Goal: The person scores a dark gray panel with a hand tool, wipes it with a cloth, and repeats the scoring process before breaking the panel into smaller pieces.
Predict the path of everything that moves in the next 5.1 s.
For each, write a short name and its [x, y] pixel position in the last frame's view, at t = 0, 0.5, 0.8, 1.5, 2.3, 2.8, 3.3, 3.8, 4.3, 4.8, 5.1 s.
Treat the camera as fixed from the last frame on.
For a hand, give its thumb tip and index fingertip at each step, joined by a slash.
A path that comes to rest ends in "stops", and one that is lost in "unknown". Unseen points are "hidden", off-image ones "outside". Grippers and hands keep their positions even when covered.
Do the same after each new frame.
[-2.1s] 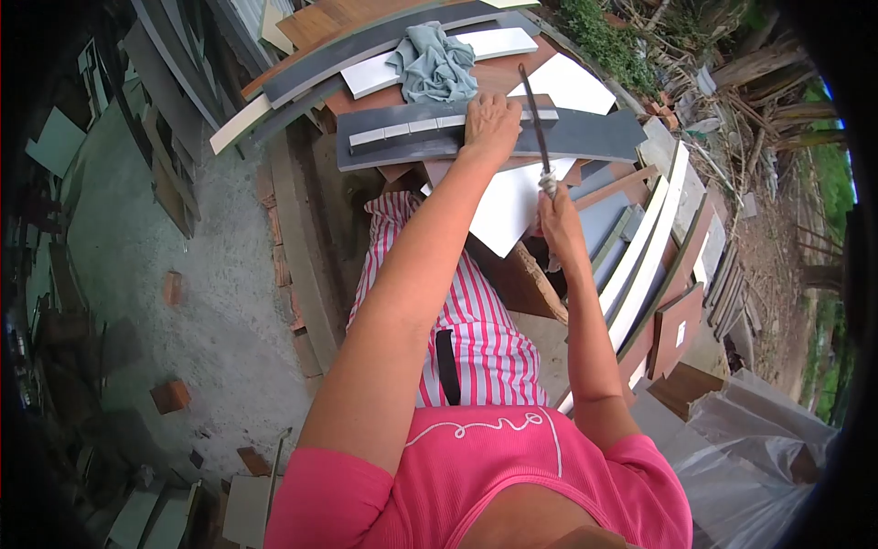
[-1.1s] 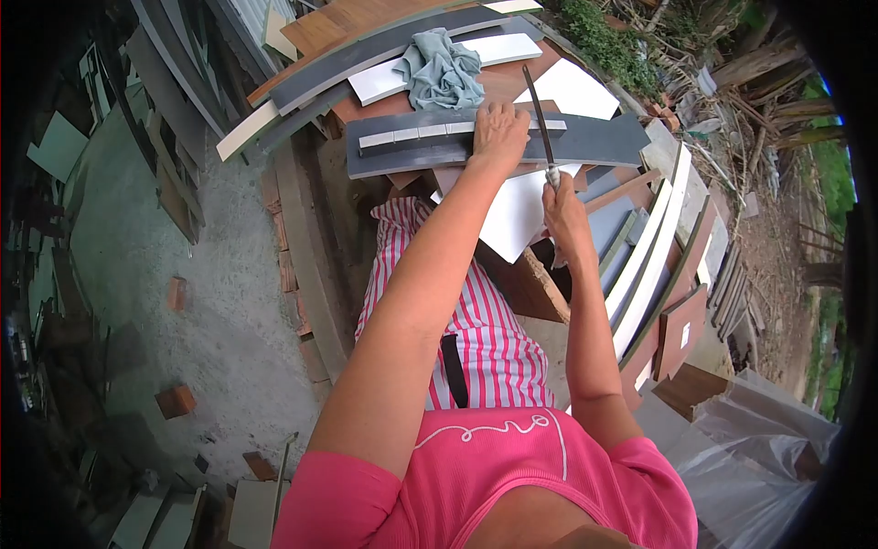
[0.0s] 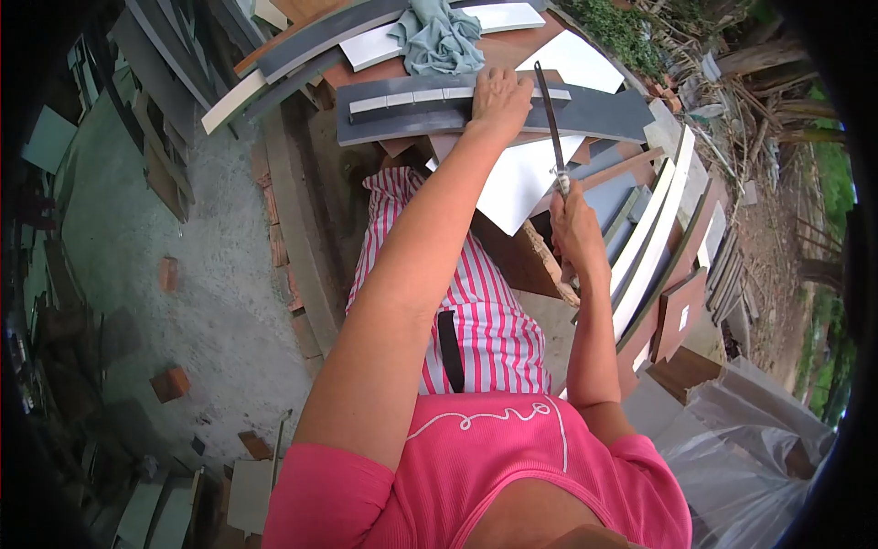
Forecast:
hand hacksaw: [556, 140] [553, 138] [549, 108] [548, 109] [547, 107] [546, 95] [545, 96] [547, 99] [551, 142] [549, 102] [546, 106]
right hand: [556, 195]/[562, 196] [552, 195]/[559, 198] [549, 150]/[556, 158] [547, 154]/[555, 161] [546, 154]/[554, 157] [542, 133]/[552, 141] [542, 134]/[552, 142] [543, 133]/[551, 141] [548, 199]/[558, 195] [546, 142]/[555, 147] [543, 148]/[553, 151]

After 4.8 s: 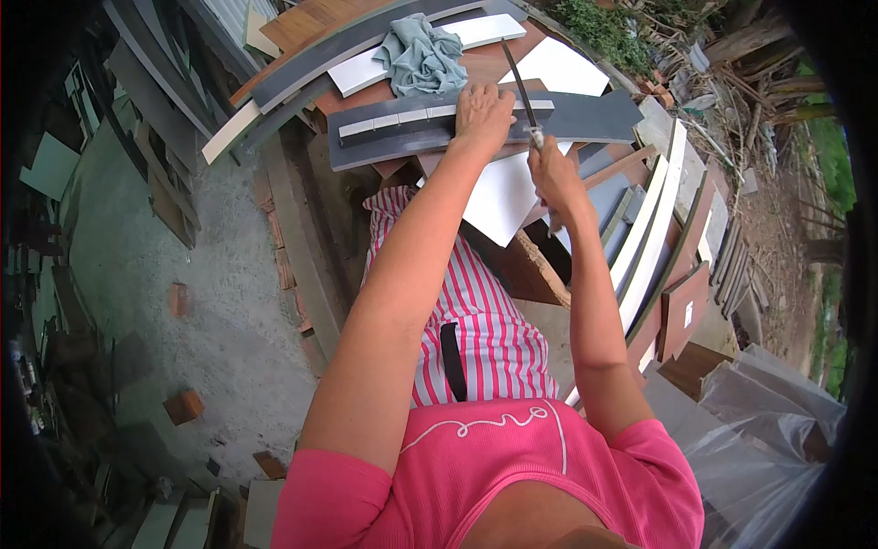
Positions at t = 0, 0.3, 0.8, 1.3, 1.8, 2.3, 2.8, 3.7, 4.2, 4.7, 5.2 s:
hand hacksaw: [531, 113] [530, 116] [540, 146] [528, 109] [544, 168] [523, 99] [540, 151] [528, 112] [541, 152] [525, 106] [545, 174]
right hand: [532, 152]/[541, 156] [530, 158]/[540, 160] [546, 192]/[554, 194] [527, 147]/[538, 154] [549, 222]/[556, 228] [524, 126]/[535, 138] [545, 206]/[552, 209] [530, 154]/[542, 160] [548, 206]/[556, 209] [527, 142]/[537, 150] [549, 228]/[556, 231]

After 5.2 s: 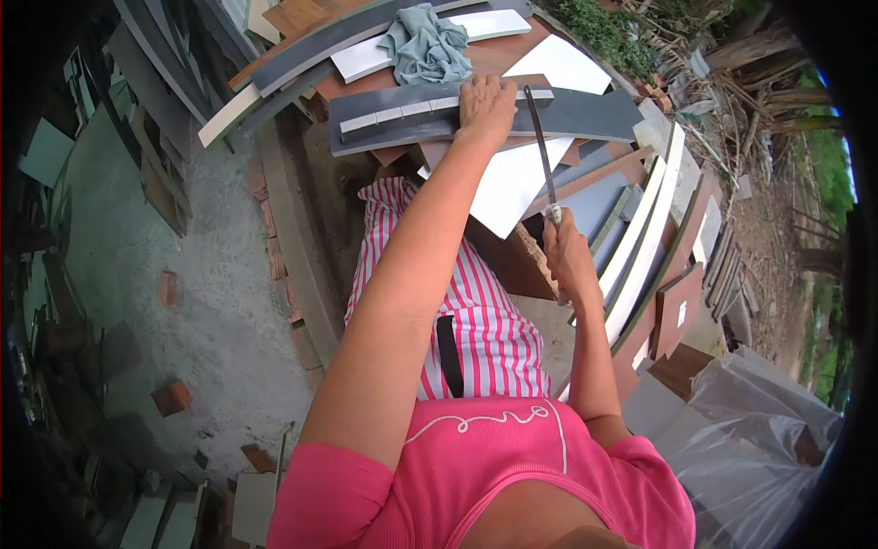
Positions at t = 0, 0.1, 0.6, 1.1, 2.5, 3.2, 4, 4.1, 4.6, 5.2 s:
hand hacksaw: [547, 167] [548, 157] [528, 95] [547, 175] [538, 121] [530, 87] [524, 81] [525, 80] [526, 86] [540, 149]
left hand: [514, 106]/[507, 92] [512, 107]/[505, 93] [513, 108]/[505, 94] [514, 107]/[506, 92] [514, 109]/[506, 95] [510, 110]/[509, 101] [513, 105]/[504, 94] [515, 103]/[505, 96] [514, 84]/[500, 92] [513, 85]/[499, 93]
right hand: [549, 221]/[556, 225] [554, 211]/[561, 210] [530, 131]/[537, 138] [549, 230]/[555, 229] [542, 162]/[549, 169] [526, 122]/[537, 131] [529, 112]/[529, 131] [528, 112]/[527, 129] [527, 116]/[531, 126] [543, 208]/[547, 211]

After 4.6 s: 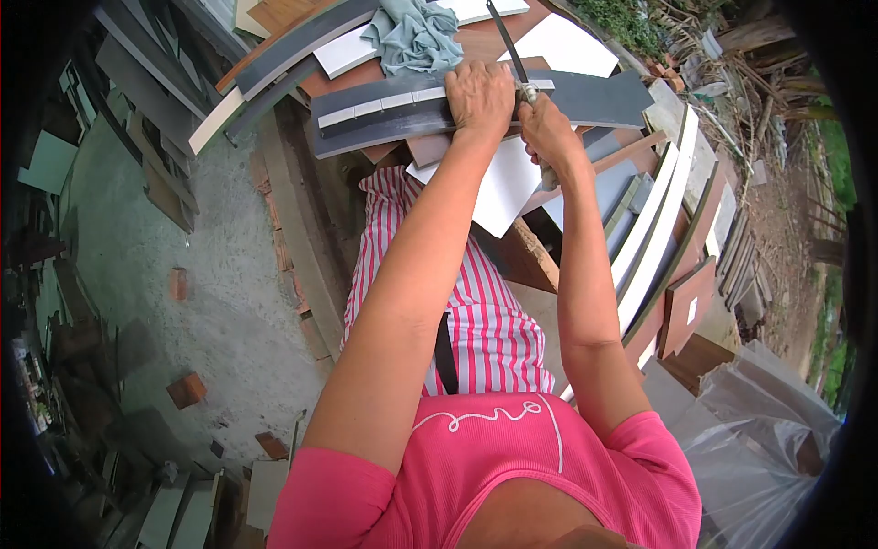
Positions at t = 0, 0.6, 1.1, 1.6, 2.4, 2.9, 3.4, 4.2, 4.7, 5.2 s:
hand hacksaw: [520, 71] [536, 140] [536, 145] [536, 141] [533, 119] [532, 128] [531, 123] stops
right hand: [522, 104]/[528, 115] [539, 206]/[545, 208] [536, 209]/[544, 209] [535, 205]/[544, 206] [533, 175]/[539, 179] [533, 181]/[540, 188] [532, 180]/[538, 183] [528, 165]/[536, 168] [532, 178]/[539, 180] [534, 176]/[540, 181]

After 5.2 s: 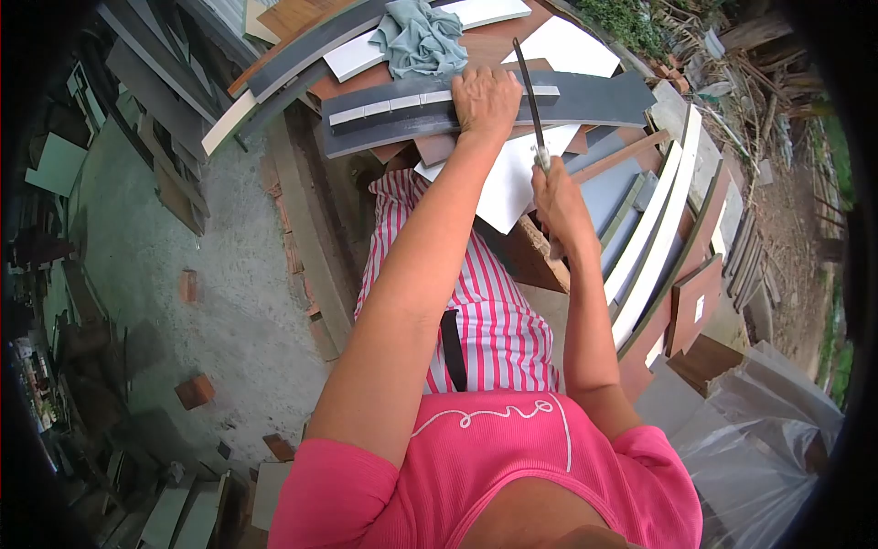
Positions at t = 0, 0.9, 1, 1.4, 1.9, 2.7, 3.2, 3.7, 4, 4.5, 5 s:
hand hacksaw: [536, 119] [535, 111] [537, 132] [535, 116] [535, 120] [534, 112] [534, 112] [532, 109] [538, 143] [537, 128] [535, 120]
right hand: [538, 173]/[545, 179] [535, 164]/[542, 168] [537, 188]/[545, 191] [535, 171]/[541, 176] [535, 175]/[543, 177] [535, 163]/[542, 168] [534, 162]/[541, 168] [531, 159]/[539, 165] [535, 203]/[543, 205] [541, 183]/[547, 184] [536, 169]/[543, 179]

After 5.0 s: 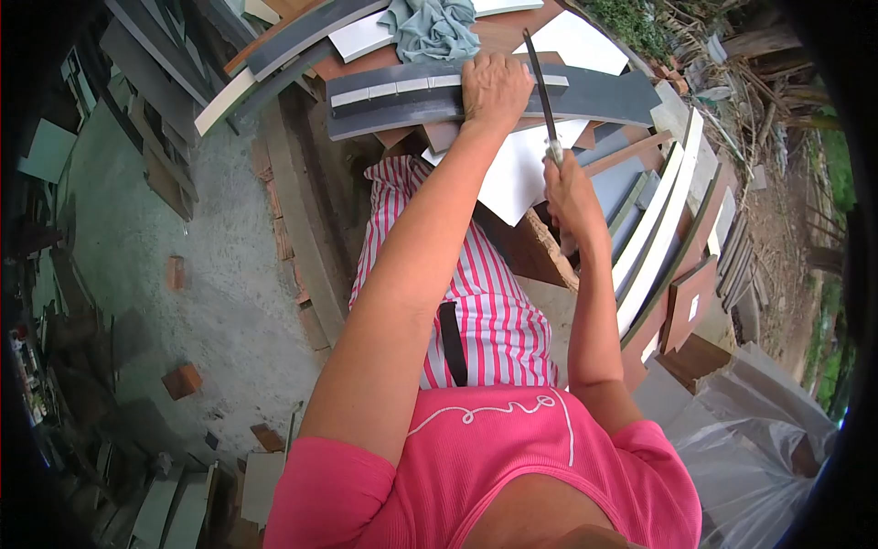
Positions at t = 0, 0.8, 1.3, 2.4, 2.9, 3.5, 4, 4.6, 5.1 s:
blue-gray cloth: [431, 27] [431, 27] [431, 27] [431, 27] [431, 27] [431, 27] [431, 27] [433, 15] outside
left hand: [524, 67]/[511, 72] [527, 77]/[514, 80] [527, 71]/[513, 76] [527, 71]/[513, 77] [529, 71]/[514, 77] [526, 70]/[512, 75] [525, 71]/[511, 76] [413, 5]/[410, 11] outside

